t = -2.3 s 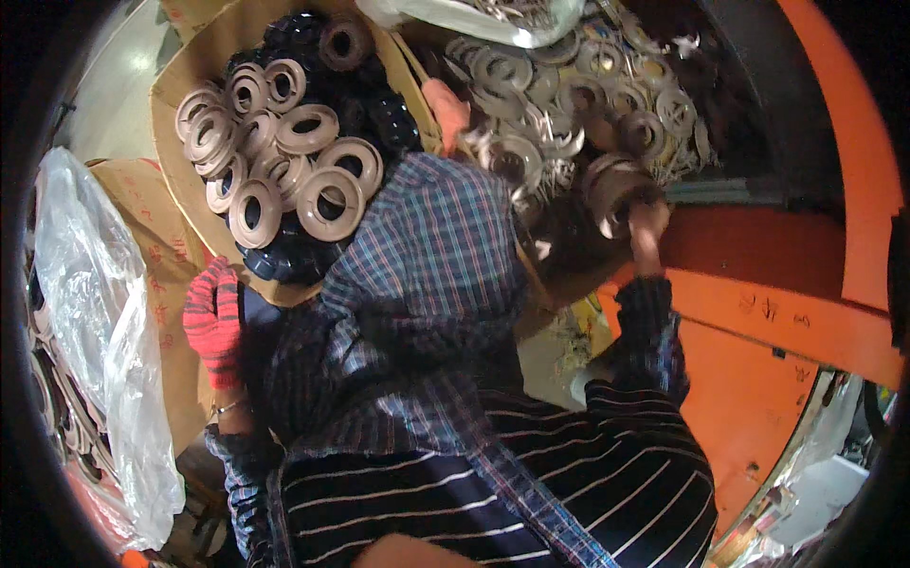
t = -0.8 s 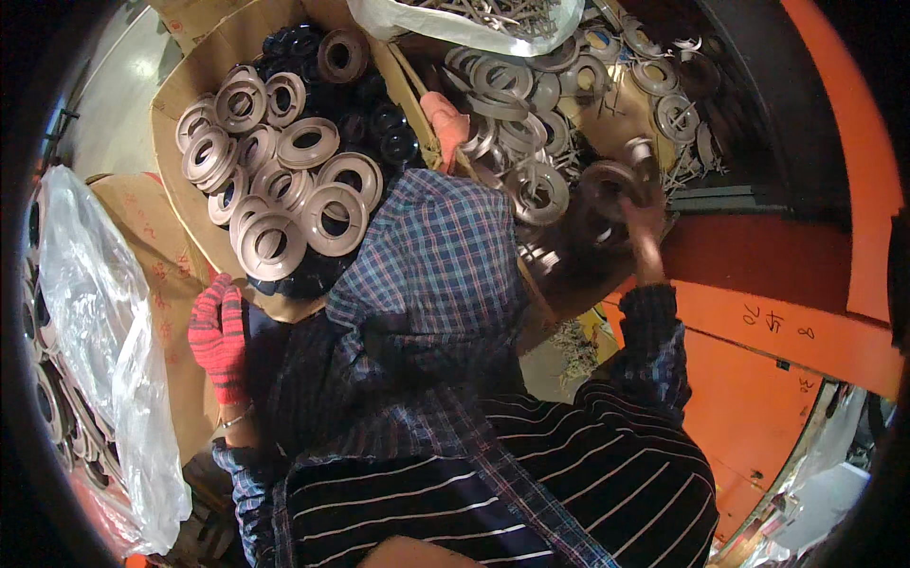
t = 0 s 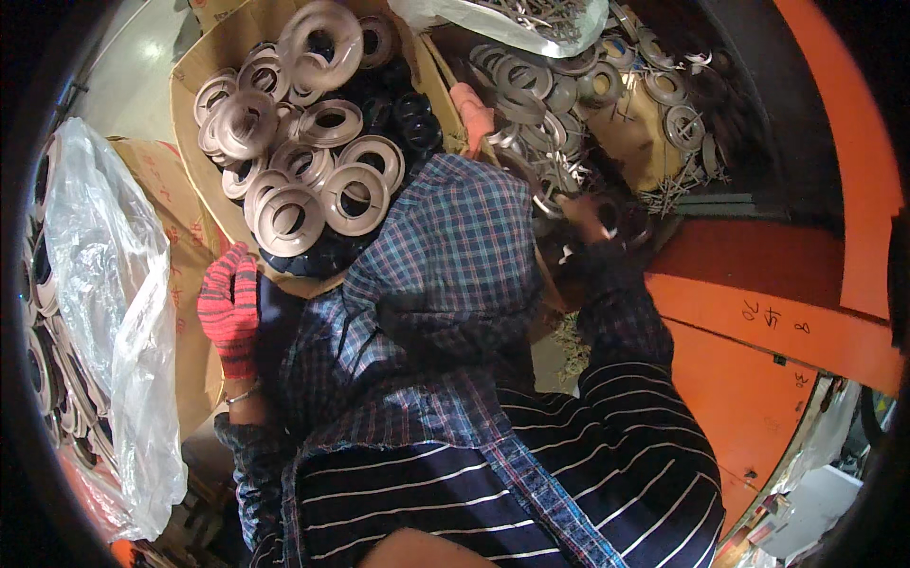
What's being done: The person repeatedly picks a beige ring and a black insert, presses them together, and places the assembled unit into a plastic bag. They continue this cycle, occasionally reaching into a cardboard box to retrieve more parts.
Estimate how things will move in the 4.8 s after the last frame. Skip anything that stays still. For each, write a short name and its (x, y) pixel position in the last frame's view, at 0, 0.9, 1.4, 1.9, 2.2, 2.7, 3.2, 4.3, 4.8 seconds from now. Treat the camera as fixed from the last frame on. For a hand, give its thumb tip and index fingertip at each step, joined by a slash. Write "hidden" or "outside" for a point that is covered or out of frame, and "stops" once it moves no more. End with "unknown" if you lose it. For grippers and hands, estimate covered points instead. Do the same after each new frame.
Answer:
bunch of beige rings: (321, 45) (279, 98) (279, 98) (279, 98) hidden hidden hidden hidden hidden
bunch of beige rings: hidden (501, 112) (585, 163) (293, 142) (279, 146) (279, 146) (279, 146) hidden hidden
bunch of beige rings: hidden hidden hidden hidden hidden (602, 147) (417, 55) (278, 92) (278, 92)
bunch of beige rings: hidden hidden hidden hidden hidden hidden hidden (622, 189) (478, 97)
right hand: (558, 194)/(581, 188) (507, 123)/(520, 111) (597, 162)/(589, 164) (527, 163)/(539, 126) (517, 153)/(528, 129) (607, 158)/(606, 157) (581, 72)/(580, 40) (633, 187)/(633, 185) (559, 122)/(564, 80)

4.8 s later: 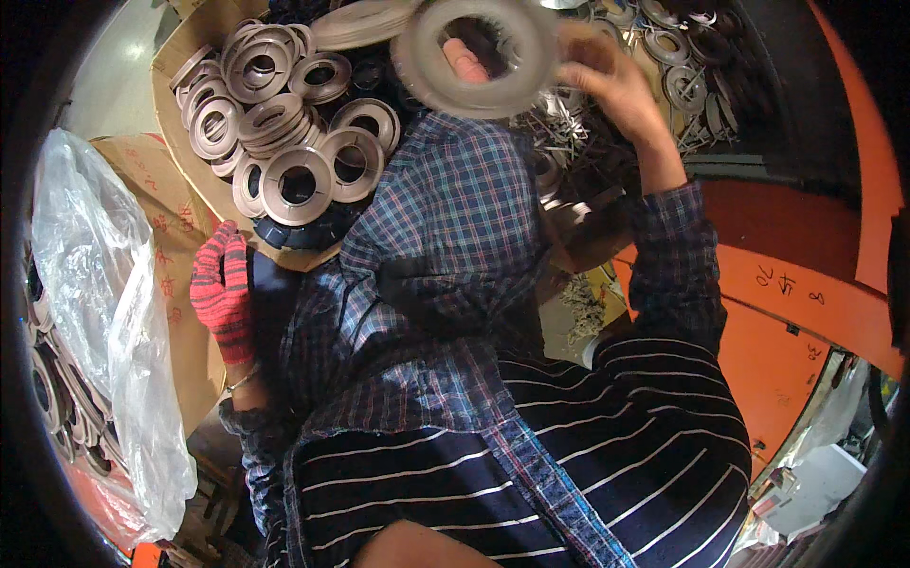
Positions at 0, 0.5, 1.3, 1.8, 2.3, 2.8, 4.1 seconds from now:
bunch of beige rings: (473, 51) (349, 157) stops
bunch of beige rings: hidden hidden (585, 89) (281, 203) stops
bunch of beige rings: hidden hidden hidden hidden (590, 201) (616, 122) (270, 87)
right hand: (562, 74)/(565, 32) (557, 205)/(531, 186) (591, 76)/(595, 40) (544, 200)/(532, 180) (601, 203)/(598, 170) (636, 123)/(621, 116) (551, 118)/(546, 105)

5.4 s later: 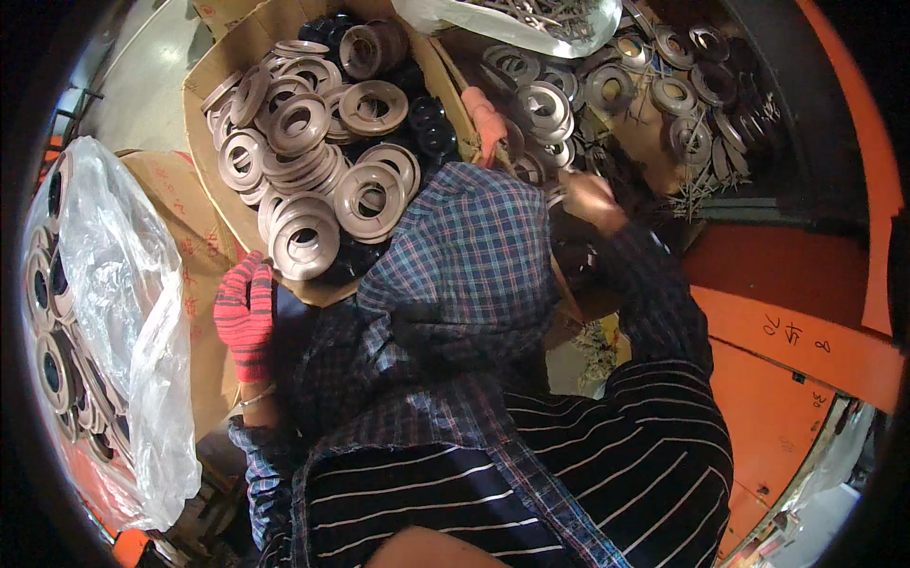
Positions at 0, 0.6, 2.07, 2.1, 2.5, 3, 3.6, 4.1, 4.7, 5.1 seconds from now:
bunch of beige rings: hidden (552, 95) (286, 124) (286, 124) hidden hidden hidden hidden hidden hidden
bunch of beige rings: hidden hidden (611, 160) (613, 150) (291, 109) (309, 134) (309, 134) (309, 134) hidden hidden
bunch of beige rings: hidden hidden hidden hidden hidden hidden hidden (587, 89) (372, 79) (333, 147)
left hand: (260, 271)/(254, 257) (261, 272)/(256, 259) (267, 268)/(260, 254) (267, 267)/(260, 253) (451, 264)/(466, 238) (472, 254)/(479, 239) (475, 243)/(488, 248) (474, 246)/(483, 245) (467, 245)/(474, 242) (458, 248)/(471, 247)
right hand: (564, 192)/(563, 174) (634, 118)/(625, 104) (620, 162)/(648, 141) (619, 148)/(648, 125) (495, 188)/(492, 165) (574, 128)/(576, 123) (575, 78)/(576, 44) (586, 125)/(609, 102) (600, 141)/(613, 116) (566, 152)/(569, 142)

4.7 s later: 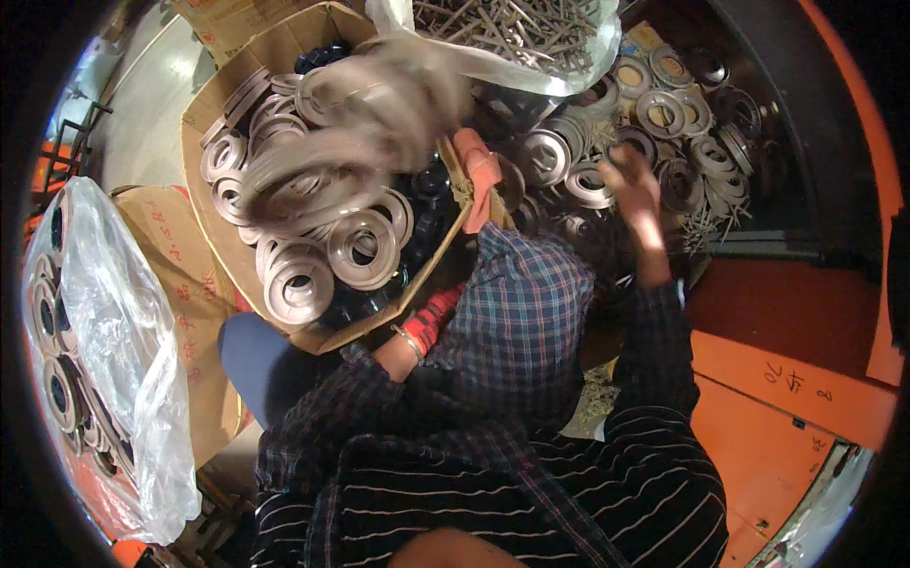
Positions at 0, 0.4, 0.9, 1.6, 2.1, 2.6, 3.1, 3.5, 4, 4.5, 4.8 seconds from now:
bunch of beige rings: (355, 128) (320, 200) stops
bunch of beige rings: hidden hidden hidden hidden (610, 181) (310, 287) (310, 287) (310, 287) (310, 287) (310, 287) hidden
bunch of beige rings: hidden hidden hidden hidden hidden hidden hidden (491, 118) (614, 215) (317, 130) (301, 167)
left hand: (462, 289)/(470, 284) (454, 291)/(468, 289) (388, 353)/(405, 334) (384, 352)/(363, 313) (386, 346)/(365, 311) (385, 346)/(363, 313) (388, 349)/(368, 317) (388, 346)/(366, 317) (389, 343)/(369, 313) (382, 343)/(364, 318) (382, 341)/(367, 319)
right hand: (598, 181)/(613, 152) (566, 187)/(570, 176) (641, 214)/(646, 199) (500, 179)/(517, 157) (606, 171)/(620, 151) (541, 213)/(552, 210) (510, 134)/(533, 106) (495, 130)/(499, 109) (637, 217)/(639, 208) (611, 164)/(641, 136) (627, 165)/(639, 135)

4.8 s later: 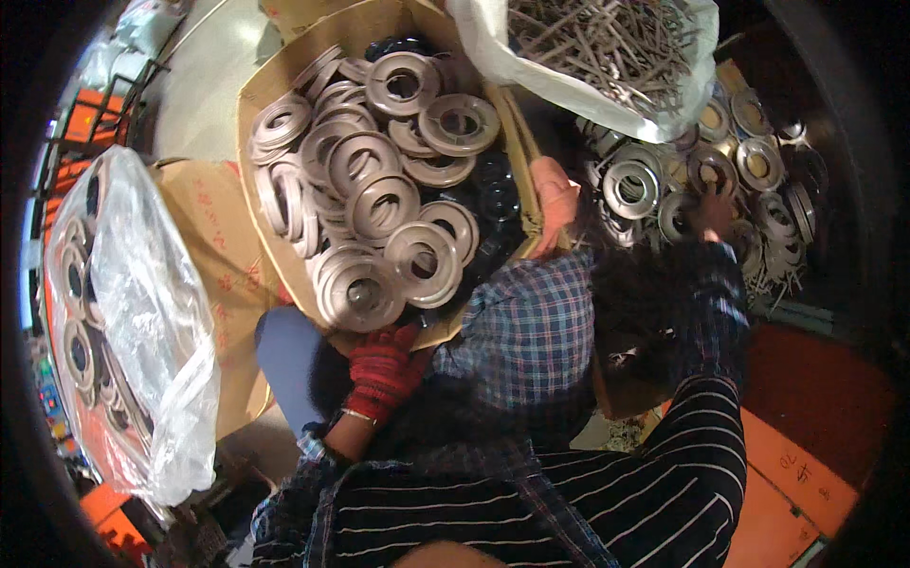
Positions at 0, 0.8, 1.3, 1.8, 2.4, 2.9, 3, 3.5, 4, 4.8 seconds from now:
beige ring stack: (358, 293) (380, 289) (366, 288) (363, 353) (351, 377) (360, 388) (354, 392) (355, 379) (362, 380) (366, 383)
black insert: hidden hidden (493, 208) (377, 351) (382, 395) (378, 407) (381, 403) (389, 379) (399, 380) (399, 375)
bunch of beige rings: (711, 173) (453, 200) (345, 150) hidden hidden hidden hidden hidden hidden hidden
left hand: (424, 354)/(413, 331) (365, 282)/(349, 253) (359, 296)/(335, 260) (361, 381)/(349, 347) (326, 374)/(330, 341) (359, 409)/(347, 383) (360, 415)/(345, 389) (370, 418)/(343, 368) (373, 421)/(347, 371) (387, 428)/(354, 387)
right hand: (695, 209)/(711, 179) (495, 169)/(536, 94) (501, 215)/(491, 196) (389, 349)/(374, 324) (382, 420)/(374, 354) (377, 421)/(370, 373) (379, 420)/(376, 370) (378, 388)/(386, 349) (383, 388)/(399, 361) (407, 356)/(394, 346)

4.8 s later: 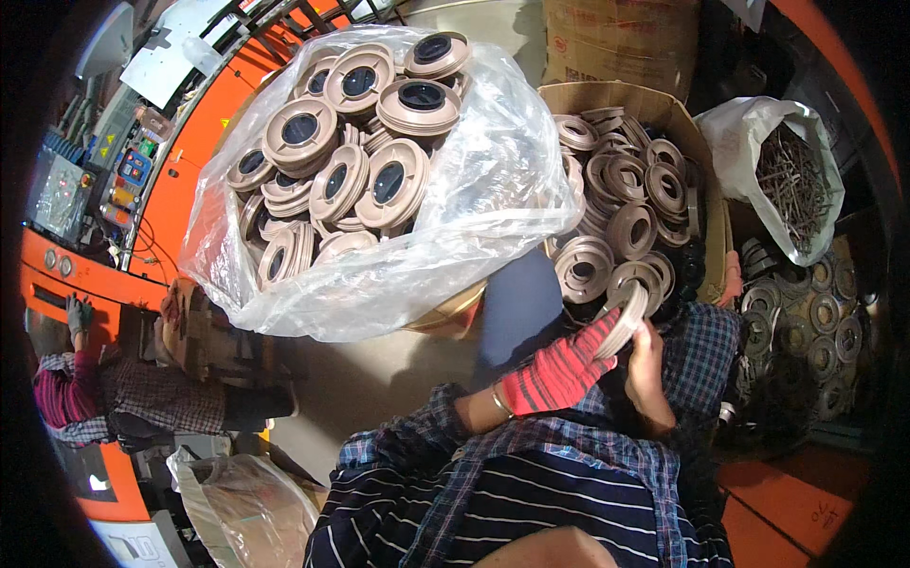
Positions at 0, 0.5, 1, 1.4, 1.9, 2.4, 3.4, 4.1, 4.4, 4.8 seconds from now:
beige ring stack: (621, 319) (602, 317) (597, 319) (604, 315) (599, 321) (614, 327) (469, 312) (260, 230) stops
black insert: (622, 334) (622, 332) (617, 334) (624, 331) (621, 334) (625, 337) (506, 324) (259, 229) stops
beige ring stack: hidden hidden hidden hidden hidden hidden (599, 216) (597, 214) (641, 247) (626, 286)
black insert: hidden hidden hidden hidden hidden hidden hidden (683, 253) (688, 273) (652, 304)
left hand: (609, 364)/(616, 316) (610, 357)/(603, 306) (598, 342)/(596, 315) (606, 348)/(599, 314) (604, 342)/(599, 313) (608, 363)/(608, 317) (500, 325)/(482, 271) (635, 233)/(617, 201) (639, 255)/(633, 231) (607, 316)/(613, 278)
right hand: (639, 323)/(623, 316) (606, 333)/(631, 320) (597, 345)/(627, 322) (610, 329)/(624, 318) (607, 343)/(631, 307) (638, 316)/(615, 332) (628, 273)/(625, 301) (682, 255)/(689, 256) (681, 286)/(701, 264) (632, 325)/(663, 275)

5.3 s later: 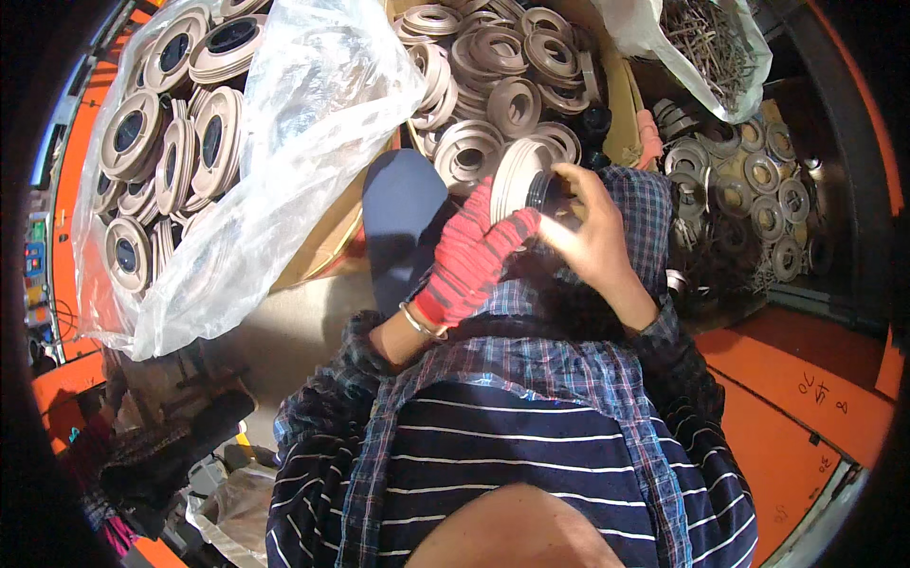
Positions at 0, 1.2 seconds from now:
beige ring stack: (520, 185) (513, 245)
black insert: (549, 196) (501, 230)
left hand: (522, 226)/(512, 180) (474, 290)/(477, 245)
right hand: (534, 212)/(553, 171) (523, 192)/(486, 218)

